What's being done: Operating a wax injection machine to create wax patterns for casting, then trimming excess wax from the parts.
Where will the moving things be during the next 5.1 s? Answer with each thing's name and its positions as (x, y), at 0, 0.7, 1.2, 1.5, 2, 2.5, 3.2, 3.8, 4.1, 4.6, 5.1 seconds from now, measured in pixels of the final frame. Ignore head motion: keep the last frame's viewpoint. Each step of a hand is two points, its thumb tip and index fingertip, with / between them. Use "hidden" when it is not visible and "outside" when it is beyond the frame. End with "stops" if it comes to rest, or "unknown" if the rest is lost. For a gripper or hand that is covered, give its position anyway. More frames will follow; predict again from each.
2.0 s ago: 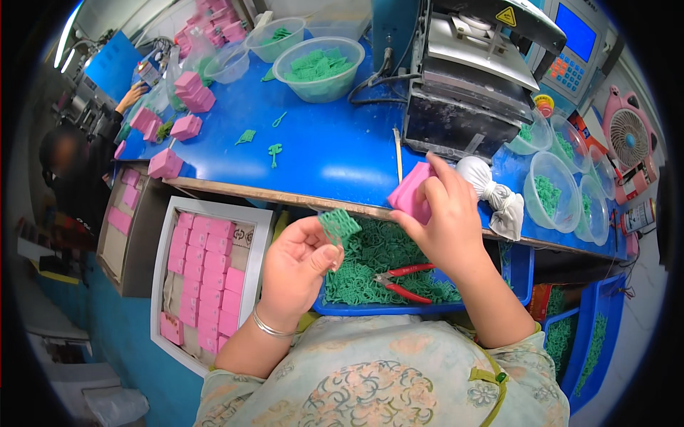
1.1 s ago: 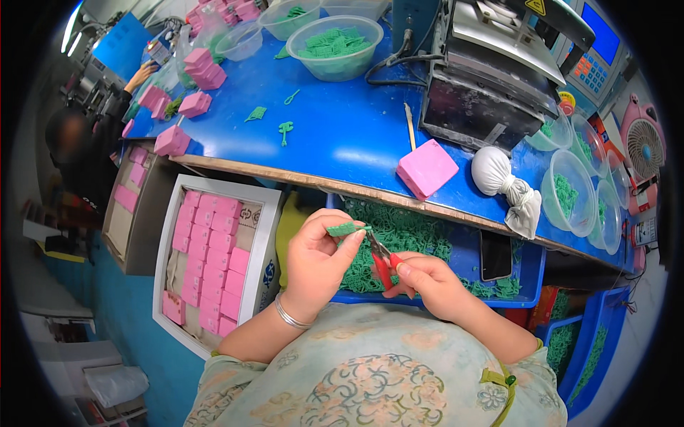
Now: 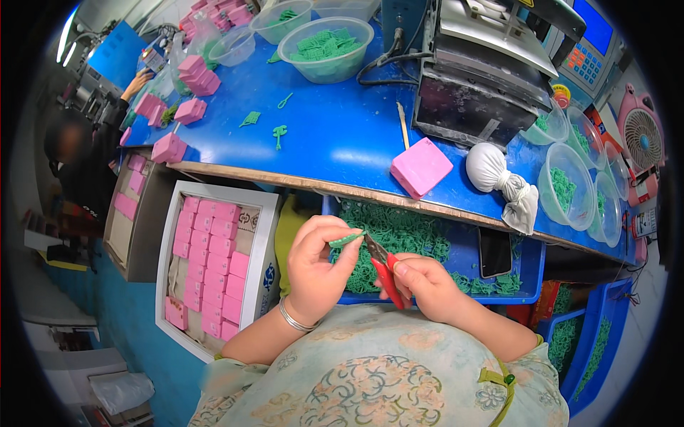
green wax lattice pattern: (344, 240) (384, 252) (392, 261) (391, 262) (390, 270) (379, 256) (381, 266) stops
red-handled cutters: (386, 270) (397, 255) stops
left hand: (358, 244)/(356, 233) (384, 278)/(394, 229) (384, 285)/(396, 243) (380, 282)/(392, 249) (382, 282)/(392, 260) (368, 266)/(368, 257) (365, 262)/(366, 271) (366, 264)/(369, 269) (372, 271)/(378, 263) (373, 270)/(375, 265) (374, 272)/(372, 271)
right hand: (395, 265)/(382, 289) (407, 268)/(401, 259) (402, 270)/(404, 268) (398, 274)/(402, 268) (399, 277)/(403, 266) (391, 279)/(401, 277) (392, 285)/(403, 284) stops

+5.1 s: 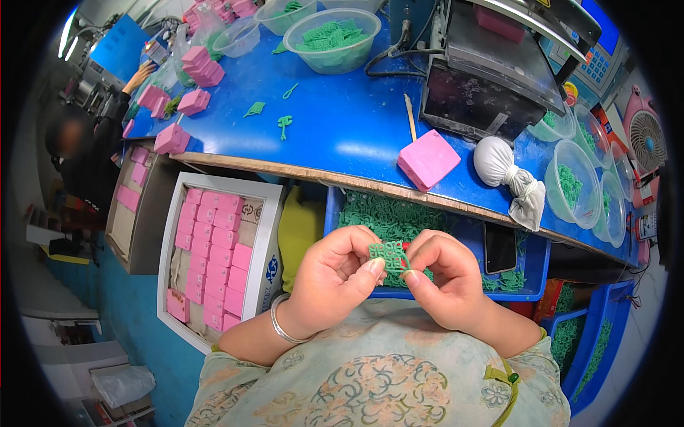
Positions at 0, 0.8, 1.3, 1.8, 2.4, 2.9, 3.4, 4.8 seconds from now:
green wax lattice pattern: (387, 256) (389, 254) (389, 255) (389, 256) (395, 250) (396, 251) (401, 273) (399, 281)
left hand: (380, 265)/(378, 263) (379, 262)/(383, 259) (382, 263)/(381, 261) (381, 264)/(376, 263) (379, 260)/(380, 264) (378, 260)/(375, 268) (392, 294)/(395, 288) (392, 293)/(392, 292)
right hand: (401, 277)/(413, 277) (402, 275)/(413, 274) (402, 276)/(413, 276) (402, 276)/(413, 276) (406, 273)/(415, 274) (405, 274)/(415, 274) (426, 268)/(424, 272) (416, 278)/(418, 277)

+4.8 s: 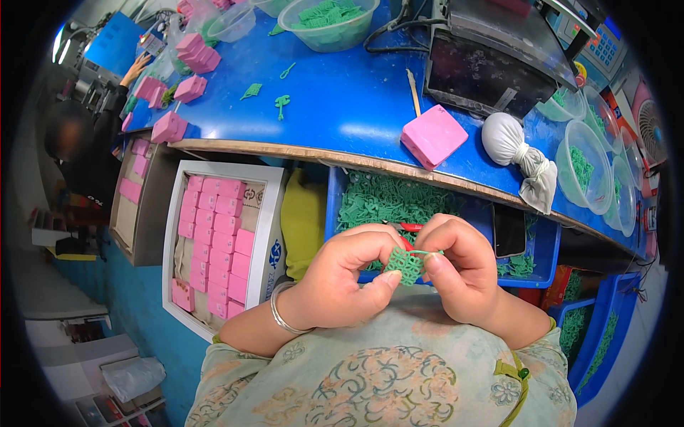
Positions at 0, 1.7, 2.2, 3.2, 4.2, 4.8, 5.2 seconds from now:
left hand: (397, 279)/(396, 277) (395, 278)/(398, 275) (397, 275)/(398, 273) (393, 275)/(401, 265) (396, 272)/(400, 265) (404, 288)/(407, 278) (403, 274)/(407, 266)

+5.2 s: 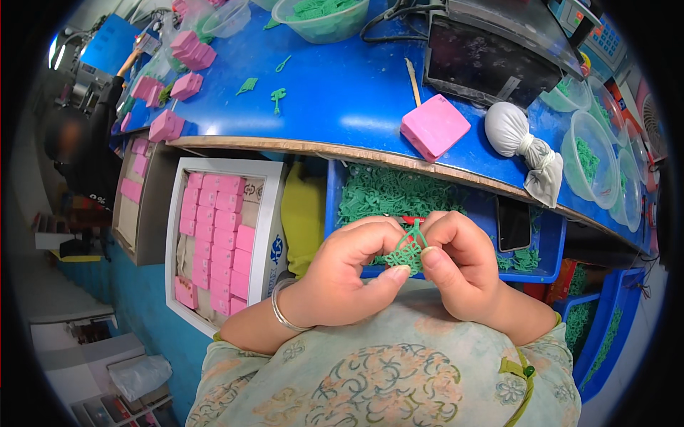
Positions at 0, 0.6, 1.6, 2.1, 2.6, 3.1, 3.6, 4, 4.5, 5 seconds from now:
green wax lattice pattern: (406, 254) (404, 257) (405, 257) (405, 257) (327, 21) hidden hidden hidden hidden hidden
pink rubber mold with yellow cavity: (435, 127) (435, 127) (435, 127) (435, 127) (427, 120) (436, 227) (284, 227) (290, 199) (344, 213) (352, 216)
white cloth powder pouch: (522, 142) (522, 142) (522, 142) (522, 142) (522, 142) (522, 142) (522, 142) (522, 142) (497, 148) (529, 203)
thin wooden pick tool: (414, 82) (414, 82) (414, 82) (414, 82) (414, 82) (372, 146) (368, 204) hidden hidden hidden
left hand: (404, 272)/(407, 264) (396, 269)/(402, 265) (397, 270)/(399, 267) (395, 269)/(392, 266) (322, 35)/(318, 37) (439, 255)/(442, 148) (315, 231)/(327, 212) (226, 167)/(303, 155) (298, 155)/(365, 193) (324, 155)/(395, 183)
right hand: (418, 259)/(428, 259) (411, 262)/(427, 262) (414, 262)/(423, 262) (414, 266)/(420, 260) (414, 153)/(418, 111) (433, 231)/(445, 203) (418, 221)/(408, 198) (369, 260)/(358, 232) (506, 177)/(509, 130) (473, 226)/(494, 205)

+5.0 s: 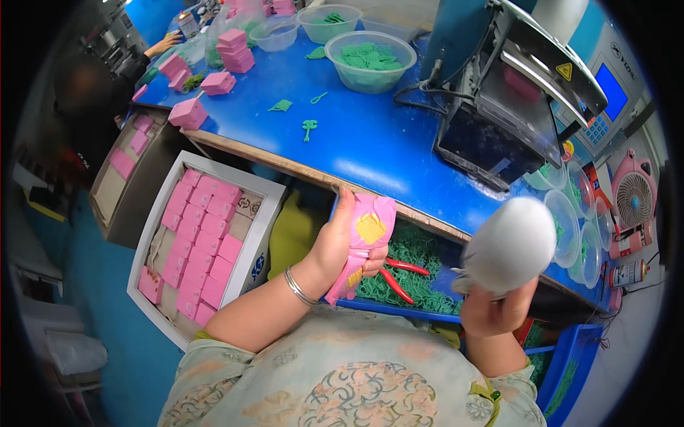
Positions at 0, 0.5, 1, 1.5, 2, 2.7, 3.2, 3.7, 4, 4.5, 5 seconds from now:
pink rubber mold with yellow cavity: (362, 246) (353, 215) (340, 205) (404, 237) (411, 242) (431, 238) (423, 242) (448, 264) (426, 262) (413, 239) (311, 175)
white cloth powder pouch: (504, 251) (399, 266) (483, 207) (497, 214) stops
left hand: (347, 190)/(398, 227) (306, 164)/(373, 193) (269, 158)/(345, 204) (350, 184)/(425, 204) (357, 184)/(430, 215) (420, 254)/(426, 210) (410, 260)/(415, 230) (420, 305)/(446, 233) (410, 288)/(436, 229) (398, 258)/(421, 202) (273, 151)/(343, 172)
right hand: (459, 266)/(482, 247) (423, 287)/(424, 266) (475, 243)/(487, 220) (413, 258)/(424, 243) (414, 273)/(435, 246) (434, 245)/(448, 234) (428, 253)/(443, 236) (454, 222)/(433, 236) (449, 213)/(404, 220) (425, 250)/(427, 202) (557, 168)/(523, 171)

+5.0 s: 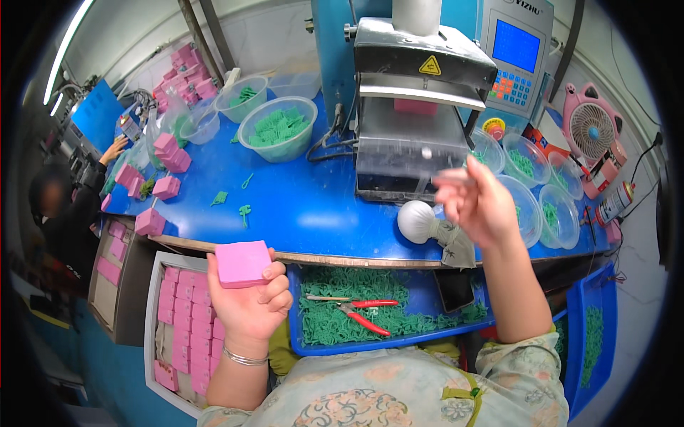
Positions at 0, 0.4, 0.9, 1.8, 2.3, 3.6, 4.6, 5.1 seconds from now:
pink rubber mold with yellow cavity: (243, 264) (310, 255) (296, 207) (368, 274) (436, 150) hidden hidden hidden
pink rubber mold: (415, 107) (396, 229) (307, 220) (299, 204) (308, 206) (238, 280) (226, 291) (226, 291)
clear plastic plate: (413, 137) (384, 264) (354, 290) (366, 282) (423, 218) hidden (426, 106) (426, 106)
left hand: (211, 252)/(269, 252) (336, 281)/(279, 212) (318, 239)/(289, 192) (366, 305)/(369, 280) (331, 225)/(314, 189) (255, 293)/(227, 281) (226, 327)/(223, 314) (225, 334)/(217, 323)
right hand: (475, 160)/(439, 181) (417, 306)/(382, 271) (382, 323)/(354, 292) (382, 331)/(362, 310) (491, 266)/(431, 222) (489, 149)/(469, 154) (358, 295)/(365, 290) (328, 302)/(330, 294)

